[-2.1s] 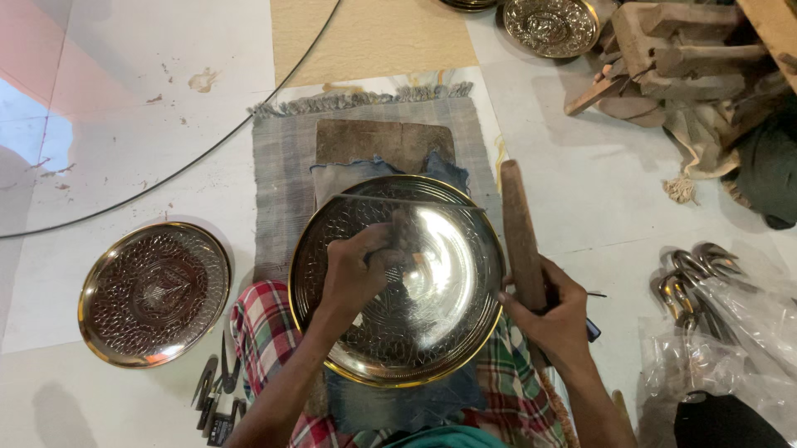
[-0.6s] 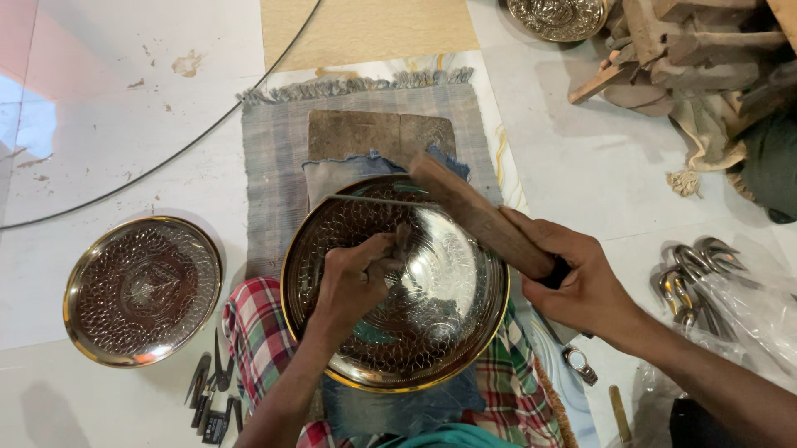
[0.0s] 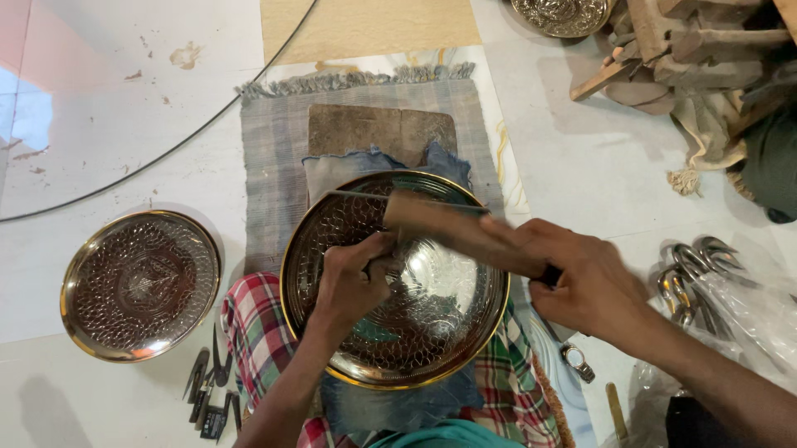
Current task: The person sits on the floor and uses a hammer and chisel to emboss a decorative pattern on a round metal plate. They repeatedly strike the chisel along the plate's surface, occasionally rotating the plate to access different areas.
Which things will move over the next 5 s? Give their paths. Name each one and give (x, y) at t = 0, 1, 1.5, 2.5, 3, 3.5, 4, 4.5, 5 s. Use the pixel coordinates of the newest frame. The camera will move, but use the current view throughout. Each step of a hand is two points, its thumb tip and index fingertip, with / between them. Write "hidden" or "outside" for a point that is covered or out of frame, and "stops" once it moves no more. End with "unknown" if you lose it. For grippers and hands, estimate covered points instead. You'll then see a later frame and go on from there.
wooden mallet stick: (479, 236) (485, 236) (510, 250) (494, 236) (497, 229) (511, 241) (489, 228) (495, 221) (497, 239)
right hand: (538, 291)/(490, 219) (537, 282)/(489, 213) (546, 288)/(486, 229) (508, 296)/(506, 227) (523, 281)/(515, 217) (540, 280)/(494, 226) (539, 281)/(498, 212) (517, 269)/(496, 193) (540, 284)/(500, 220)

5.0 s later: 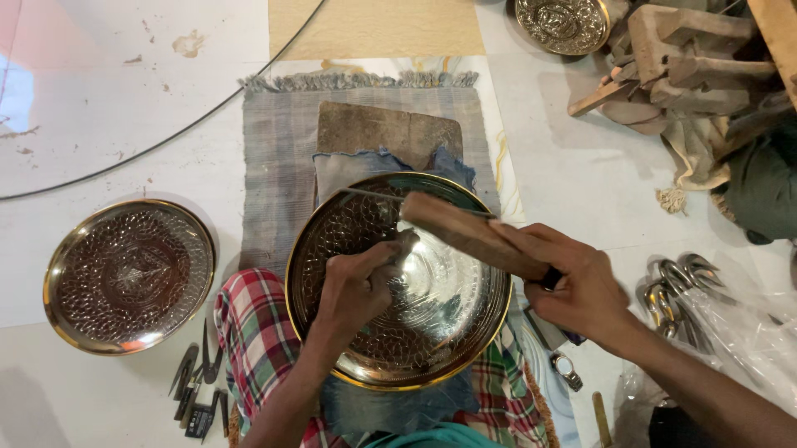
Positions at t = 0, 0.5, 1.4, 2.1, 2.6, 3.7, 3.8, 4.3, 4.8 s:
wooden mallet stick: (498, 245) (510, 256) (506, 243) (508, 255) (507, 256) (508, 260) (494, 256) (497, 242) (511, 257)
small metal chisel: (406, 245) (401, 253) (409, 240) (401, 248) (397, 251) (396, 259) (400, 254) (406, 240) (397, 249)
right hand: (538, 292)/(502, 227) (533, 295)/(483, 232) (522, 293)/(519, 232) (524, 294)/(491, 230) (528, 297)/(485, 231) (532, 297)/(489, 237) (536, 303)/(502, 234) (518, 294)/(513, 232) (538, 290)/(497, 240)

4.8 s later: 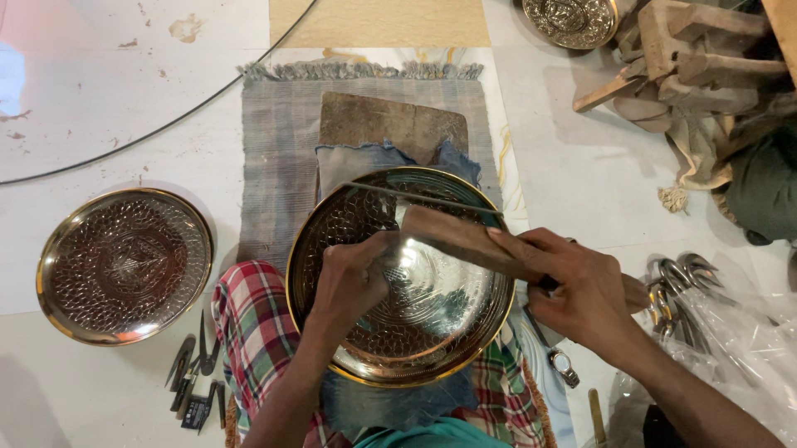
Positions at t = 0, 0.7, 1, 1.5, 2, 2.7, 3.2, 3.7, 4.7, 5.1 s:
wooden mallet stick: (513, 255) (510, 255) (496, 241) (491, 244) (500, 234) (497, 241) (500, 229) (513, 243) (488, 229) (443, 223)
small metal chisel: (398, 245) (395, 249) (403, 242) (406, 236) (404, 239) (404, 244) (404, 240) (373, 222) (406, 242) (403, 243)
left hand: (379, 252)/(404, 234) (376, 260)/(398, 239) (378, 271)/(403, 238) (373, 258)/(401, 231) (372, 256)/(400, 231) (375, 259)/(396, 239) (369, 256)/(392, 236) (375, 240)/(377, 233) (374, 255)/(401, 231) (376, 253)/(400, 232)
right hand: (540, 289)/(500, 238) (535, 291)/(487, 234) (525, 289)/(500, 214) (509, 299)/(494, 232) (526, 282)/(511, 212) (520, 290)/(502, 217) (517, 277)/(517, 215) (537, 300)/(534, 255) (527, 306)/(529, 237) (516, 280)/(474, 210)

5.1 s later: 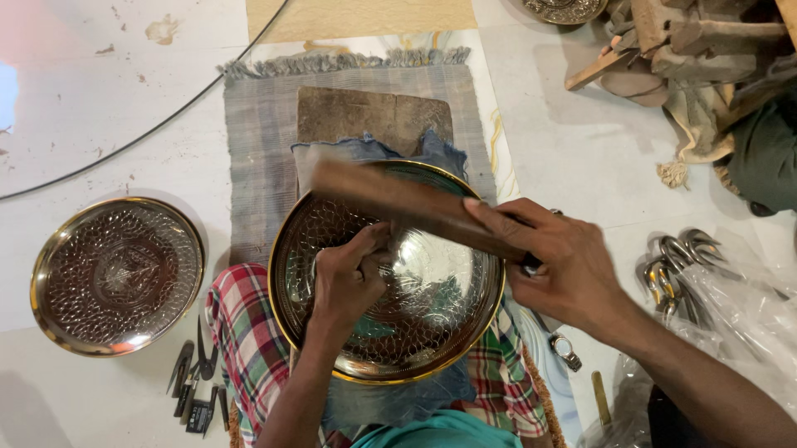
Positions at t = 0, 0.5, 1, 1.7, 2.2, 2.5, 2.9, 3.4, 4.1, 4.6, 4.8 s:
wooden mallet stick: (430, 214) (422, 213) (426, 185) (423, 205) (432, 204) (442, 199) (422, 223) (432, 194) (424, 230) (441, 200) (421, 220)
small metal chisel: (394, 236) (388, 241) (397, 234) (404, 241) (403, 240) (400, 239) (390, 249) (408, 242) (392, 254) (399, 243) (394, 248)
left hand: (367, 248)/(389, 225) (370, 251)/(388, 225) (376, 249)/(396, 232) (374, 259)/(398, 233) (372, 257)/(394, 231) (373, 255)/(392, 230) (374, 258)/(395, 238) (374, 266)/(396, 236) (374, 261)/(393, 242) (367, 264)/(389, 236) (367, 262)/(389, 238)
right hand: (508, 268)/(460, 199) (500, 265)/(464, 185) (504, 261)/(452, 186) (504, 267)/(453, 197) (502, 273)/(466, 199) (505, 271)/(479, 200) (508, 267)/(469, 192) (502, 269)/(457, 194) (507, 279)/(460, 212) (506, 271)/(485, 204) (503, 271)/(460, 210)

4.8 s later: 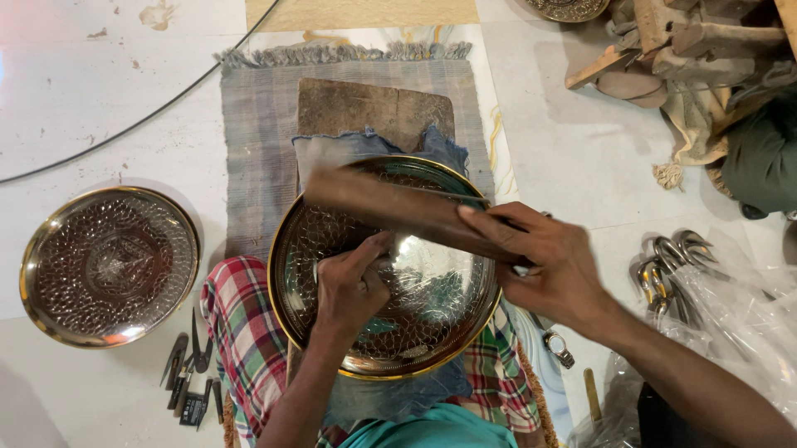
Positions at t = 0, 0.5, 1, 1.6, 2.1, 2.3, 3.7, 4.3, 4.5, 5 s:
embossed round brass plate: (386, 266) (384, 267) (384, 268) (384, 269) (394, 268) (394, 268) (432, 360) (271, 318) (183, 327) (116, 270)
wooden mallet stick: (421, 217) (419, 223) (445, 216) (421, 218) (546, 252) (544, 325) hidden hidden hidden hidden
small metal chisel: (392, 244) (389, 250) (399, 239) (400, 245) (303, 240) (283, 282) (277, 345) hidden hidden hidden
left hand: (365, 257)/(388, 234) (369, 262)/(389, 241) (372, 262)/(393, 235) (373, 262)/(394, 235) (317, 256)/(321, 251) (298, 284)/(299, 281) (268, 419)/(321, 328) (213, 364)/(230, 339) (162, 381)/(163, 374) (54, 325)/(76, 316)
right hand: (502, 269)/(461, 208) (496, 279)/(461, 205) (496, 287)/(478, 219) (493, 277)/(466, 207) (525, 315)/(545, 271) (515, 353)/(525, 329) (550, 293)/(529, 273) (398, 293)/(375, 265) (384, 303)/(377, 281) (379, 318)/(370, 298)

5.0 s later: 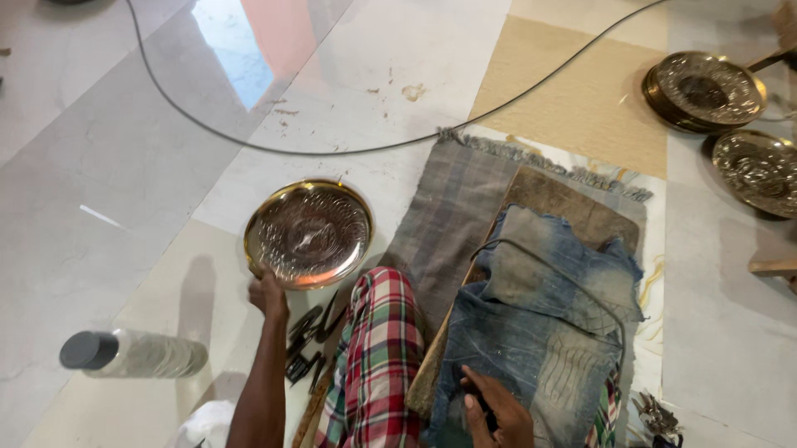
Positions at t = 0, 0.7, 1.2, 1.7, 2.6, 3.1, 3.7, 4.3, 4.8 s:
small metal chisel: hidden (520, 395) (528, 391) (536, 386) (331, 331) hidden hidden hidden hidden
smooth round brass plate: hidden outside outside outside outside outside (627, 369) (584, 335) (553, 338)
thin dark holding cord: (567, 274) (567, 274) (567, 274) (567, 274) (567, 274) (567, 274) hidden hidden (643, 357)
left hand: (250, 249)/(261, 252) (487, 418)/(491, 403) (570, 398)/(572, 380) (526, 415)/(528, 387) (345, 438)/(326, 397) (329, 433)/(315, 384) (425, 359)/(440, 297) (412, 331)/(412, 299) (429, 321)/(423, 295)
right hand: (469, 390)/(467, 366) (536, 365)/(511, 364) (561, 348)/(529, 340) (524, 365)/(520, 353) (302, 353)/(338, 298) (290, 373)/(276, 350) (660, 428)/(648, 396) (609, 420)/(616, 395) (633, 349)/(621, 347)

